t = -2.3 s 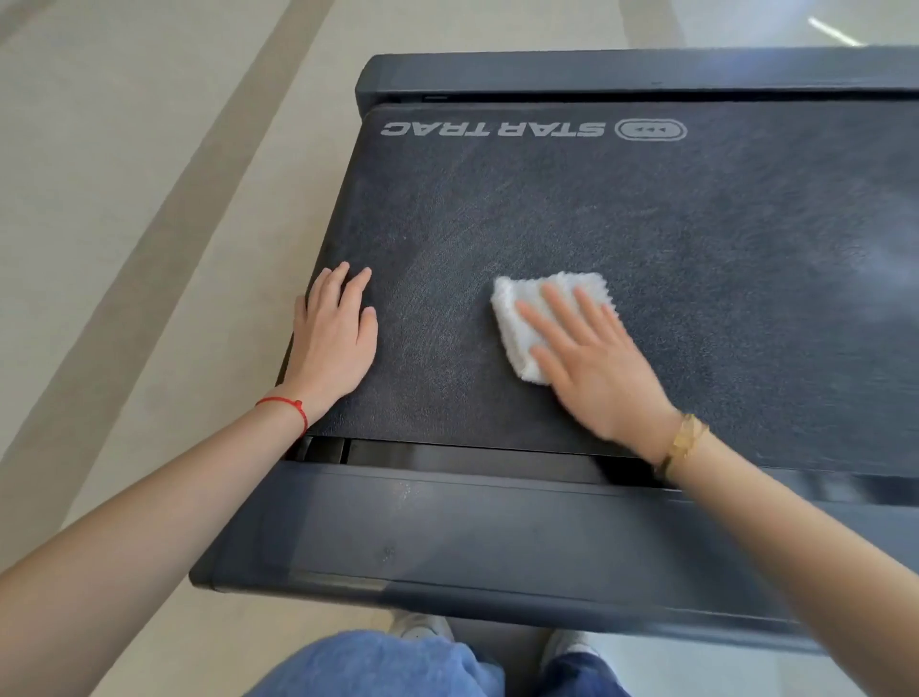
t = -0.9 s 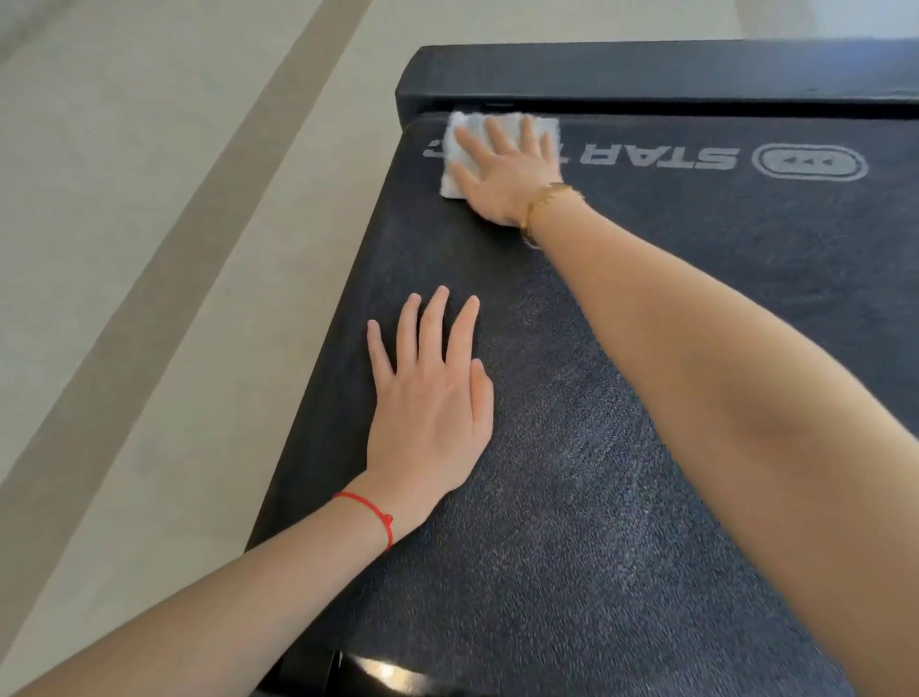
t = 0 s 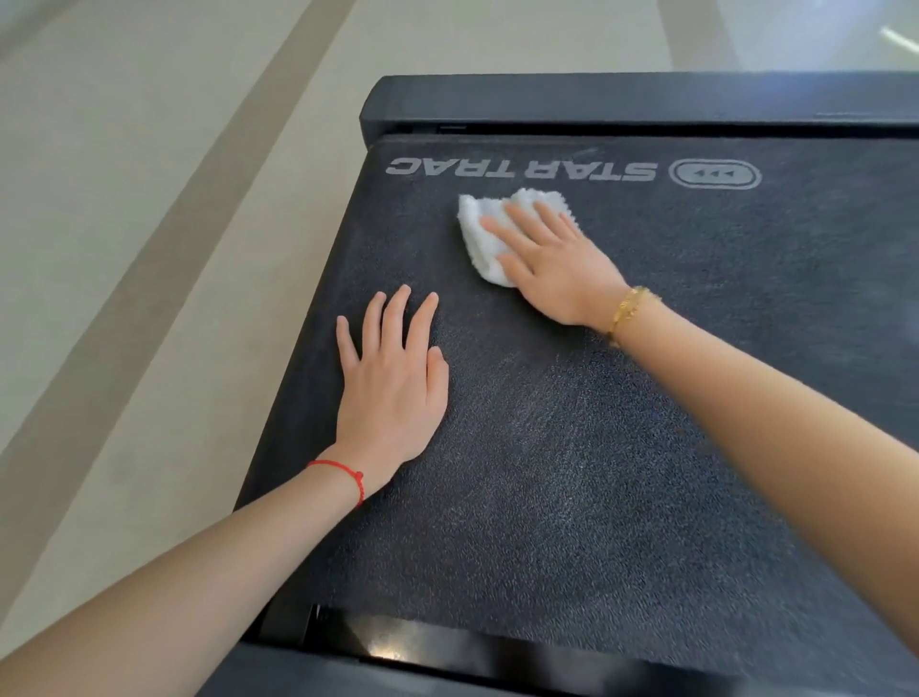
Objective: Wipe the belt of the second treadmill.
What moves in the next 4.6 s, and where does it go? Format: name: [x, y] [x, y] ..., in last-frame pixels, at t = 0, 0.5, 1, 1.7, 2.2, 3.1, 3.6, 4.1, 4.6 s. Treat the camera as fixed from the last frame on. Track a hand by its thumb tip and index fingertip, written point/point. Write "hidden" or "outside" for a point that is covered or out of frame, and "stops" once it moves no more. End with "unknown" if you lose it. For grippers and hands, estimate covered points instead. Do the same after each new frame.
white cleaning cloth: [515, 236] [539, 340] [518, 307] [540, 213] [547, 349] [605, 540] [747, 402] [719, 224] [676, 173]
left hand: [430, 348]/[427, 297] [429, 350]/[426, 298] [428, 347]/[425, 295] [429, 345]/[426, 295] [429, 347]/[426, 295] [526, 352]/[531, 297] [586, 350]/[569, 288] stops
right hand: [507, 251]/[492, 213] [536, 367]/[515, 314] [492, 325]/[482, 277] [517, 222]/[516, 188] [539, 377]/[523, 320] [565, 589]/[549, 499] [703, 423]/[699, 353] [685, 231]/[685, 191] [656, 181]/[655, 149]

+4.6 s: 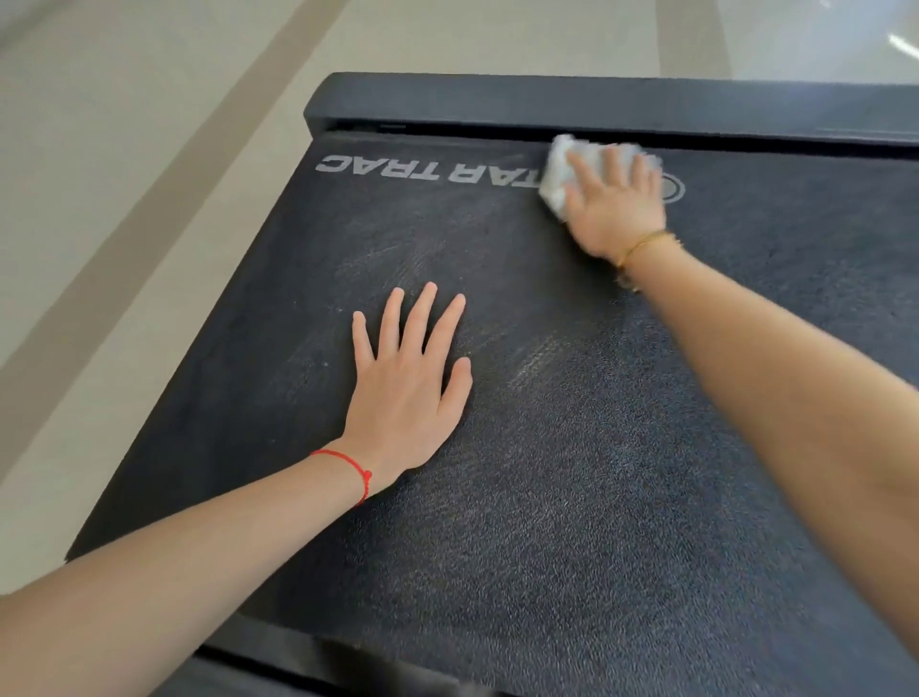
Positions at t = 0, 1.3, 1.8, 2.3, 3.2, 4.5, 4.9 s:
white cleaning cloth: [599, 181] [592, 358] [669, 290] [724, 217] [596, 307] [570, 599] [813, 517]
left hand: [461, 356]/[453, 294] [456, 354]/[455, 297] [460, 348]/[457, 294] [505, 312]/[496, 258] [504, 314]/[497, 261] [494, 371]/[493, 314] [547, 367]/[545, 309]
right hand: [575, 188]/[582, 155] [558, 378]/[551, 320] [624, 297]/[639, 253] [685, 225]/[695, 191] [582, 330]/[566, 279] [562, 653]/[550, 557] [771, 538]/[778, 457]

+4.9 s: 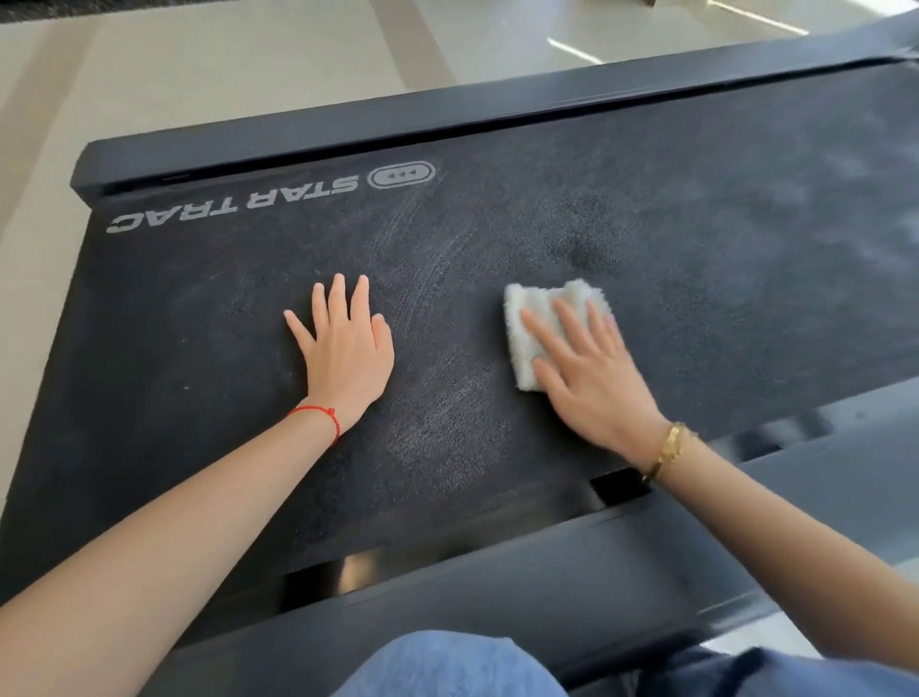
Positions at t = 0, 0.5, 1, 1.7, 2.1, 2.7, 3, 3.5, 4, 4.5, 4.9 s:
white cleaning cloth: [559, 335] [600, 251] [563, 195] [498, 148] [459, 168] [553, 322] [572, 312] [626, 330] [632, 349] [581, 349] [541, 278]
left hand: [375, 315]/[358, 275] [449, 287]/[433, 249] [448, 285]/[432, 248] [449, 283]/[430, 247] [450, 283]/[432, 248] [448, 287]/[432, 250] stops
right hand: [543, 358]/[531, 310] [582, 267]/[575, 230] [548, 208]/[541, 179] [482, 158]/[479, 136] [453, 179]/[440, 154] [558, 347]/[525, 311] [565, 337]/[540, 296] [616, 355]/[596, 309] [630, 371]/[608, 325] [585, 376]/[555, 333] [525, 301]/[508, 263]

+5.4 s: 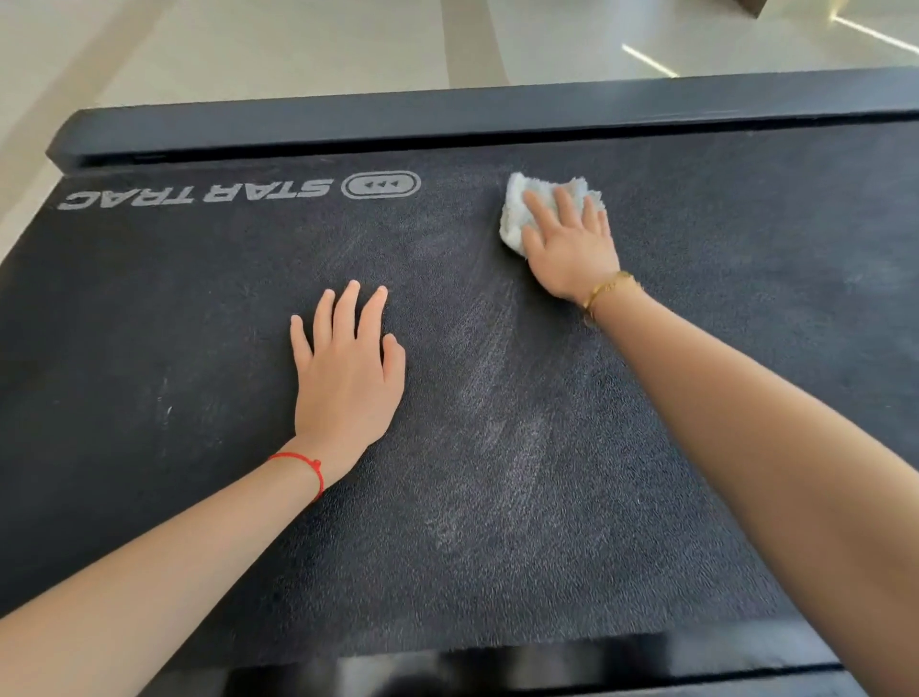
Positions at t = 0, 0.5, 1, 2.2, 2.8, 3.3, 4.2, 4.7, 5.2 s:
white cleaning cloth: [553, 217] [419, 183] [499, 209] [549, 361] [552, 389] [516, 408] [578, 474] [713, 297] [651, 218]
left hand: [384, 338]/[375, 289] [386, 334]/[376, 288] [386, 337]/[376, 289] [384, 335]/[375, 286] [385, 335]/[376, 287] [385, 338]/[374, 288] [448, 337]/[437, 284] [551, 337]/[532, 282] [551, 337]/[530, 285]
right hand: [534, 228]/[533, 196] [390, 197]/[391, 167] [483, 224]/[475, 193] [525, 392]/[521, 332] [535, 420]/[516, 351] [498, 436]/[483, 371] [573, 513]/[558, 438] [696, 308]/[692, 266] [634, 228]/[628, 193]

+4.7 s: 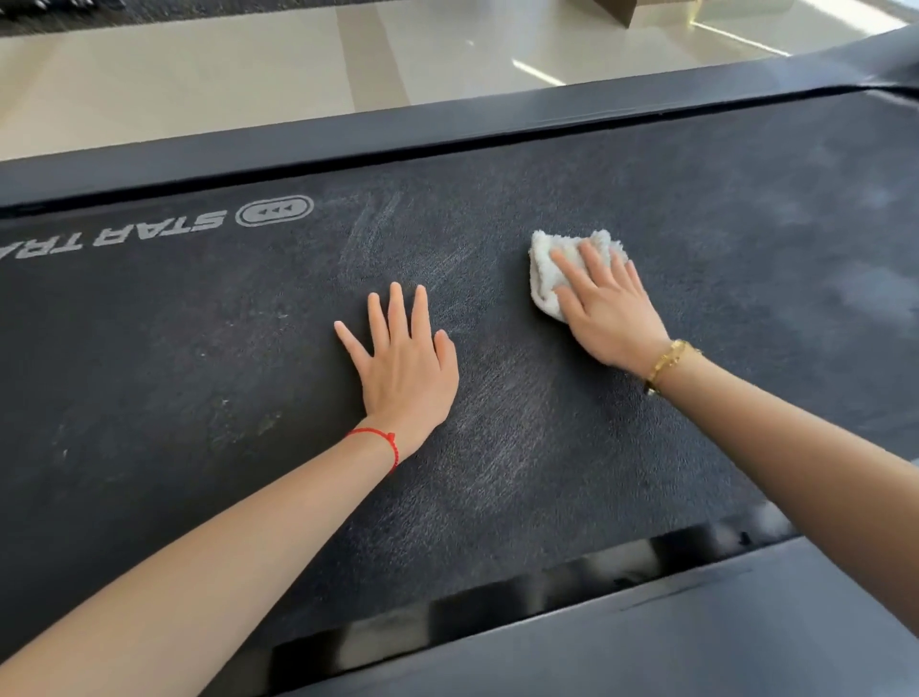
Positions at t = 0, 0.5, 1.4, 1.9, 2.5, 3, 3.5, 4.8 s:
white cleaning cloth: [577, 274] [524, 211] [551, 299] [556, 378] [590, 409] [568, 475] [662, 435] [497, 230]
left hand: [438, 328]/[416, 281] [437, 328]/[415, 284] [433, 323]/[416, 277] [435, 324]/[417, 278] [435, 327]/[417, 283] [435, 332]/[417, 288] [467, 324]/[440, 283] [475, 303]/[447, 263]
right hand: [563, 286]/[558, 250] [509, 222]/[502, 192] [546, 318]/[521, 279] [562, 405]/[531, 357] [596, 438]/[570, 382] [571, 511]/[539, 447] [643, 471]/[622, 404] [491, 240]/[471, 210]

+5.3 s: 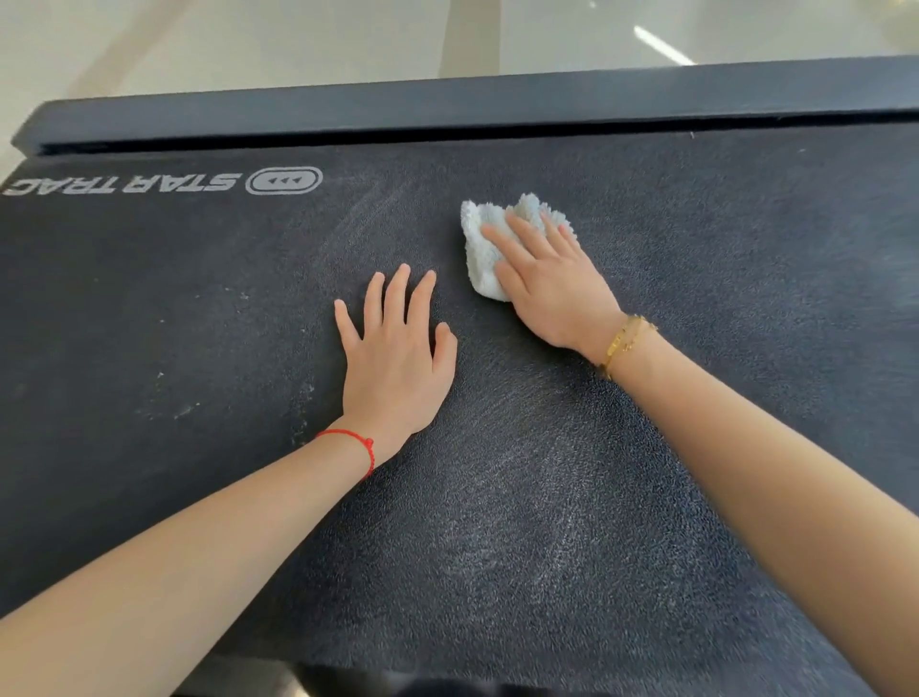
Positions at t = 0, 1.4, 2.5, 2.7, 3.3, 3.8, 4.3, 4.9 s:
white cleaning cloth: [517, 247] [581, 226] [624, 169] [628, 204] [677, 294] [717, 383] [647, 543] [751, 447]
left hand: [438, 325]/[426, 272] [439, 325]/[426, 271] [438, 324]/[426, 273] [439, 325]/[428, 274] [439, 324]/[427, 274] [439, 332]/[426, 281] [561, 357]/[557, 298] [605, 340]/[593, 283]
right hand: [507, 262]/[492, 225] [564, 236]/[565, 199] [609, 176]/[612, 150] [612, 214]/[616, 182] [655, 311]/[651, 263] [696, 404]/[698, 344] [650, 590]/[633, 497] [743, 480]/[727, 405]

